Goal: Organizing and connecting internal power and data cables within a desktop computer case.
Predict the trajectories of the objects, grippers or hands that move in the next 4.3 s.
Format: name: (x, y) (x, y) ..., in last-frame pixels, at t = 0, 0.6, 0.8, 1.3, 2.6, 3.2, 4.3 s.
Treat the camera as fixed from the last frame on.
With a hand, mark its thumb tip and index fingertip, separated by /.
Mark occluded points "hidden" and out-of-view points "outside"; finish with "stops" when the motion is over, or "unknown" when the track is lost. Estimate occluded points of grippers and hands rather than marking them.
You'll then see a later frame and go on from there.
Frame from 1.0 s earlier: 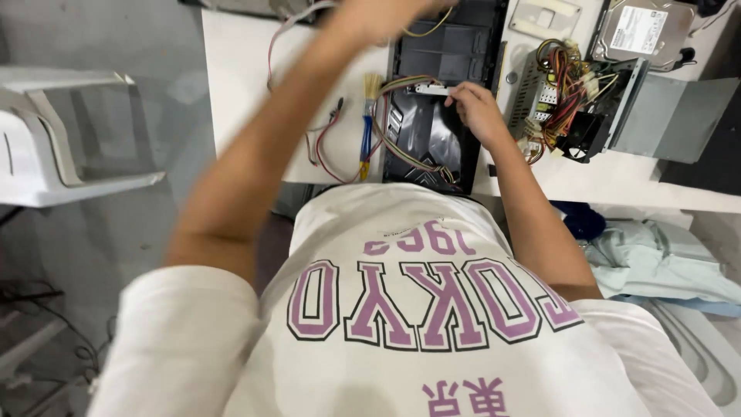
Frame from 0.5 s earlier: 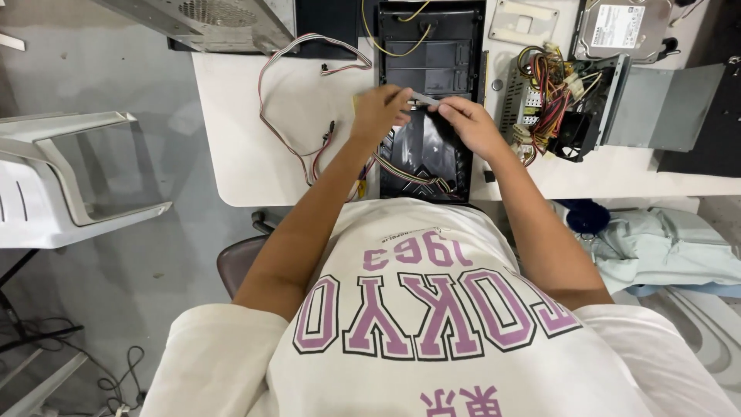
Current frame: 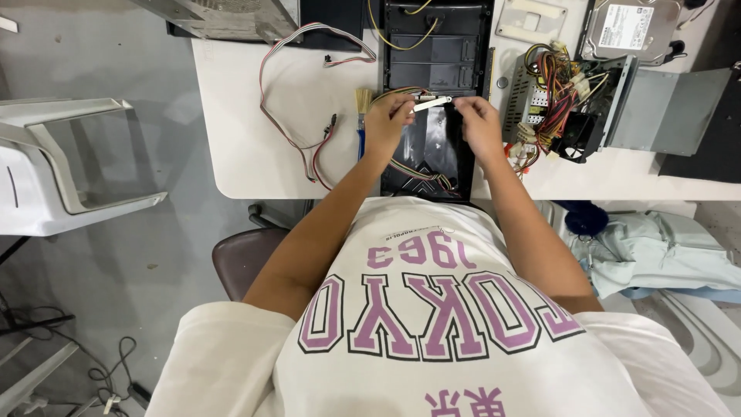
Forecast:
small flat metal bracket strip: (432, 103) (433, 108) (430, 104) (430, 102) (419, 124) stops
left hand: (411, 102)/(412, 98) (412, 101)/(415, 98) (407, 96)/(410, 92) (401, 108)/(407, 101) (361, 139)/(368, 129) (342, 147)/(341, 144) (484, 126)/(481, 122)
right hand: (459, 103)/(455, 105) (459, 106)/(456, 111) (455, 105)/(453, 108) (459, 98)/(458, 101) (444, 136)/(435, 127) (391, 194)/(389, 185) outside

